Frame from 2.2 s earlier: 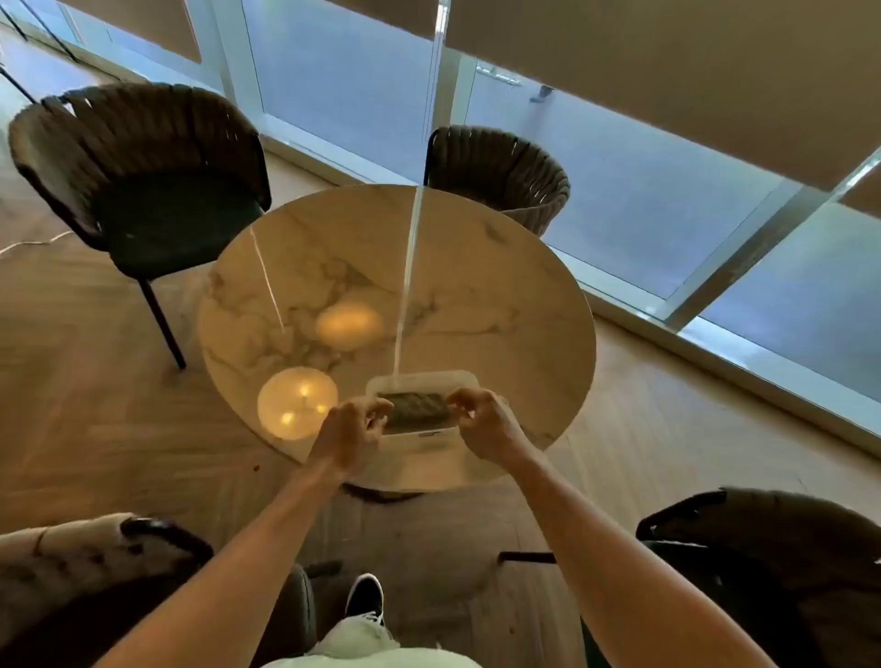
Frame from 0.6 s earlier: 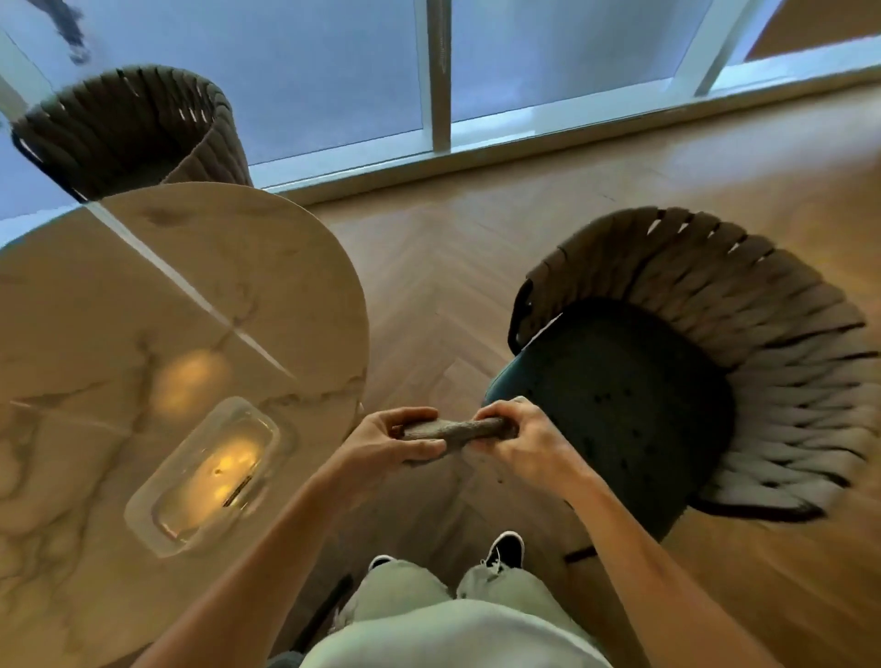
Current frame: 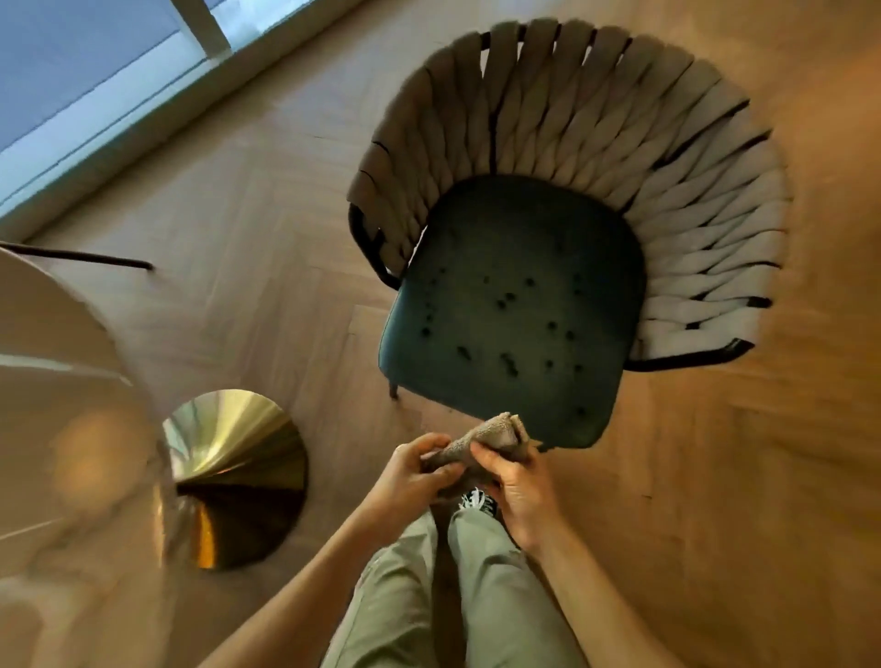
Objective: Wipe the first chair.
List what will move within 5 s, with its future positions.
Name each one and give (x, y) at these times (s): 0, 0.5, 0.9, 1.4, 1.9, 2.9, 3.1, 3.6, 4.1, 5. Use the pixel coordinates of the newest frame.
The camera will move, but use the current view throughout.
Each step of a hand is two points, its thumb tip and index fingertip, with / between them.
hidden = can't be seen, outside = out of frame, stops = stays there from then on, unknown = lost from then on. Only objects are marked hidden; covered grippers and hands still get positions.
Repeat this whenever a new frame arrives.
gray folded cloth: (479, 446) (593, 443) (508, 403) (388, 369) (556, 418) (386, 348) (456, 374) (592, 417) (445, 363) (551, 396)
left hand: (459, 474)/(462, 458) (392, 374)/(394, 367) (388, 350)/(381, 335) (370, 330)/(385, 342) (391, 346)/(381, 328) (374, 313)/(386, 335) (387, 330)/(388, 334) (389, 337)/(385, 320) stops
right hand: (470, 449)/(470, 439) (585, 452)/(597, 434) (510, 411)/(513, 393) (388, 379)/(386, 360) (560, 434)/(561, 411) (392, 357)/(393, 342) (466, 387)/(462, 369) (597, 439)/(595, 421) (455, 374)/(453, 356) (559, 409)/(558, 394)

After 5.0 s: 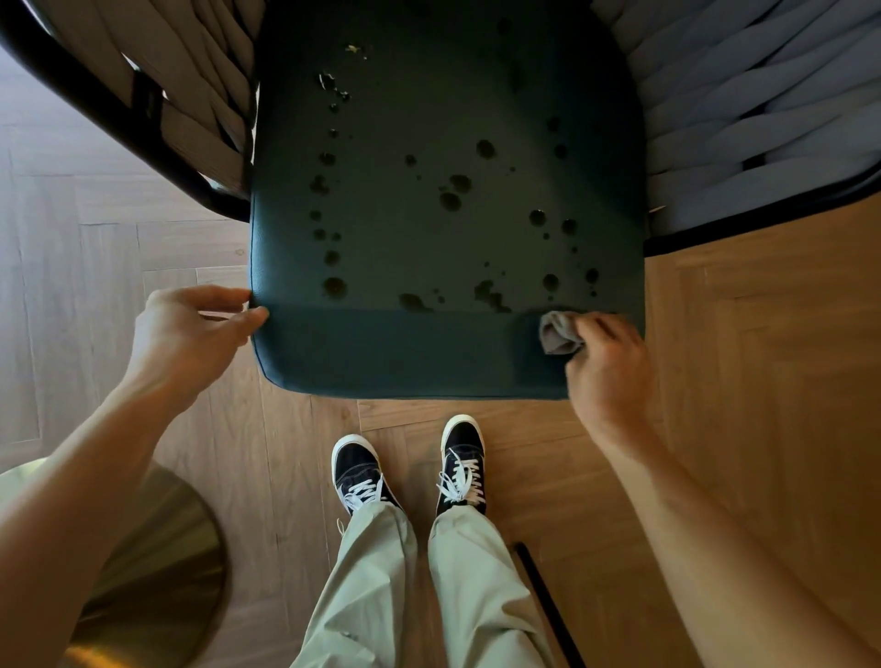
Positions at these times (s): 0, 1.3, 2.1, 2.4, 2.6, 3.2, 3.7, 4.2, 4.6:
gray folded cloth: (567, 331) (340, 306) (599, 307) (438, 303) (286, 292) (478, 299) (625, 300) (357, 276) (291, 265)
left hand: (263, 304)/(253, 290) (243, 274)/(256, 282) (263, 287)/(246, 259) (263, 290)/(249, 264) (235, 270)/(255, 273) (267, 268)/(250, 264) (271, 275)/(252, 253) (248, 247)/(254, 256) (225, 223)/(260, 255)
right hand: (590, 348)/(574, 325) (365, 321)/(349, 295) (603, 327)/(599, 301) (458, 314)/(439, 286) (308, 307)/(294, 283) (493, 321)/(487, 289) (639, 316)/(628, 296) (379, 287)/(362, 264) (318, 278)/(303, 259)

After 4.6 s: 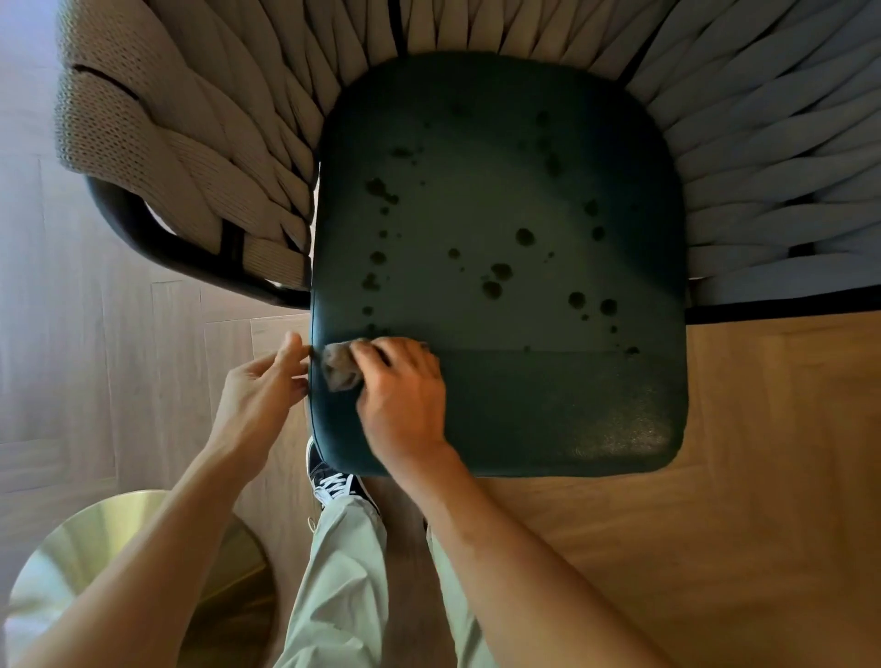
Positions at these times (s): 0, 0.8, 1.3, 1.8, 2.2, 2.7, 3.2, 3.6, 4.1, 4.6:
gray folded cloth: (348, 362) (646, 356) (345, 339) (438, 339) (672, 333) (494, 323) (340, 321) (571, 317) (604, 311) (329, 298)
left hand: (293, 332)/(320, 351) (326, 347)/(315, 328) (266, 315)/(313, 332) (314, 319)/(317, 320) (326, 330)/(314, 308) (324, 323)/(312, 308) (287, 283)/(322, 303) (333, 309)/(316, 296) (332, 311)/(310, 292) (286, 268)/(317, 299)
right hand: (373, 375)/(358, 355) (651, 378)/(646, 354) (369, 352)/(354, 336) (463, 358)/(446, 336) (682, 351)/(673, 329) (515, 337)/(496, 314) (365, 333)/(352, 319) (589, 345)/(577, 309) (612, 322)/(607, 304) (352, 308)/(337, 295)

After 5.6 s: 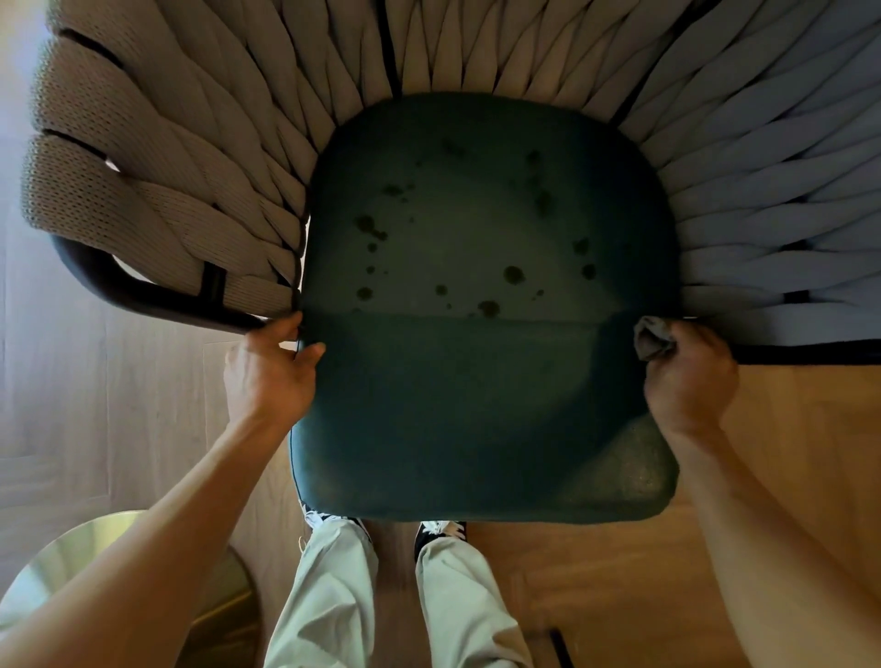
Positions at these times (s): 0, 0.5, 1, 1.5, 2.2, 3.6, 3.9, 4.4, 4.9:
gray folded cloth: (657, 337) (375, 325) (409, 320) (662, 322) (335, 294) (590, 288) (393, 280) (369, 274) (632, 275)
left hand: (318, 339)/(300, 312) (298, 320)/(301, 318) (314, 312)/(304, 305) (327, 330)/(301, 302) (287, 286)/(299, 314) (334, 304)/(302, 284) (314, 277)/(308, 290) (305, 278)/(301, 291) (334, 292)/(307, 272)
right hand: (660, 355)/(660, 336) (394, 340)/(380, 321) (427, 344)/(419, 314) (667, 341)/(665, 322) (360, 309)/(344, 288) (599, 306)/(594, 284) (413, 306)/(401, 283) (394, 285)/(381, 273) (641, 289)/(633, 266)

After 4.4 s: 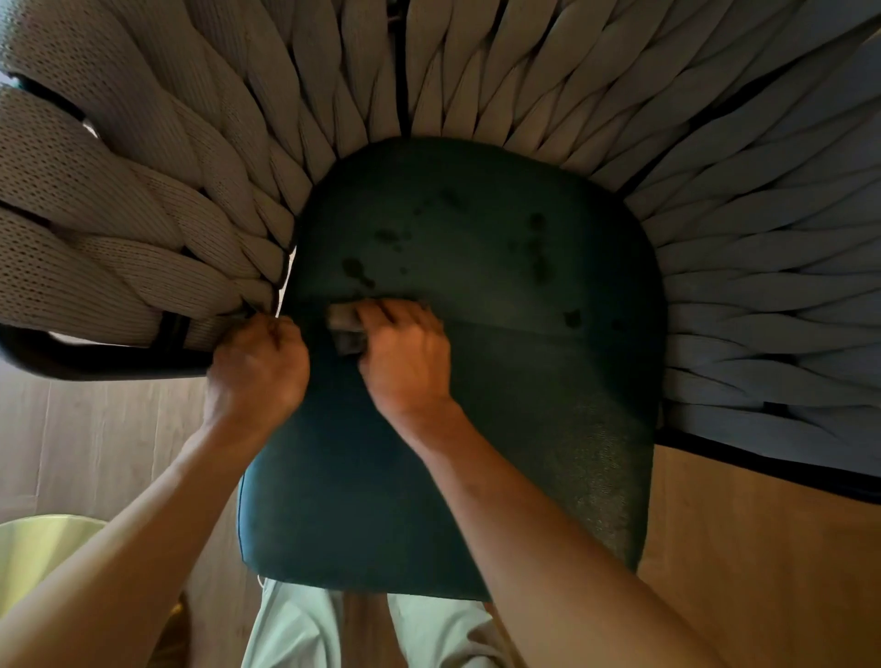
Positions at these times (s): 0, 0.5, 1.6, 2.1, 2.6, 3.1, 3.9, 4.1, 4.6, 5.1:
gray folded cloth: (351, 325) (621, 353) (309, 286) (568, 320) (539, 303) (291, 254) (613, 301) (626, 296) (387, 242) (386, 245)
left hand: (281, 321)/(275, 330) (311, 337)/(284, 310) (279, 339)/(288, 310) (319, 308)/(288, 279) (319, 308)/(296, 274) (276, 287)/(292, 275) (332, 299)/(313, 260) (334, 296)/(314, 257) (303, 249)/(299, 259) (332, 283)/(314, 257)
right hand: (377, 342)/(365, 323) (628, 369)/(623, 344) (345, 300)/(329, 289) (593, 340)/(579, 318) (561, 319)/(548, 295) (325, 286)/(309, 262) (633, 324)/(626, 305) (638, 311)/(634, 301) (412, 257)/(396, 234) (412, 256)/(397, 237)

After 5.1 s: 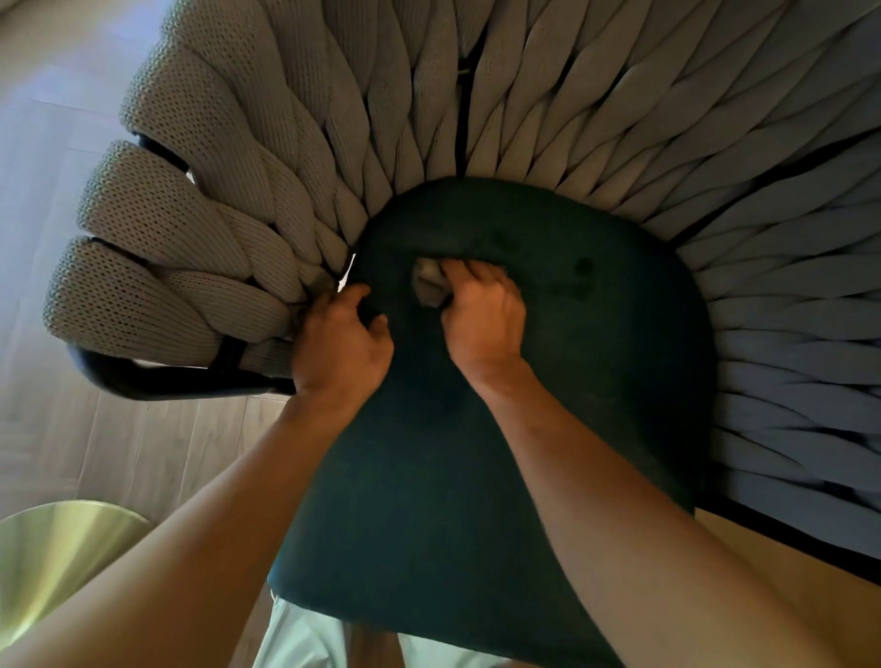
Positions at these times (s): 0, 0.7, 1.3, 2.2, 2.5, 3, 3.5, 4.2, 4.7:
gray folded cloth: (434, 281) (688, 330) (404, 251) (634, 301) (662, 298) (415, 218) (485, 226) (634, 241) (447, 186)
left hand: (378, 315)/(363, 287) (383, 319)/(369, 275) (361, 302)/(359, 267) (398, 314)/(372, 272) (400, 314)/(376, 267) (376, 274)/(361, 254) (414, 306)/(375, 266) (446, 341)/(389, 269) (419, 284)/(363, 240)
right hand: (458, 294)/(445, 274) (698, 348)/(697, 332) (425, 270)/(415, 245) (656, 324)/(649, 299) (675, 320)/(672, 311) (439, 243)/(429, 217) (515, 250)/(494, 216) (651, 269)/(639, 229) (469, 204)/(446, 177)

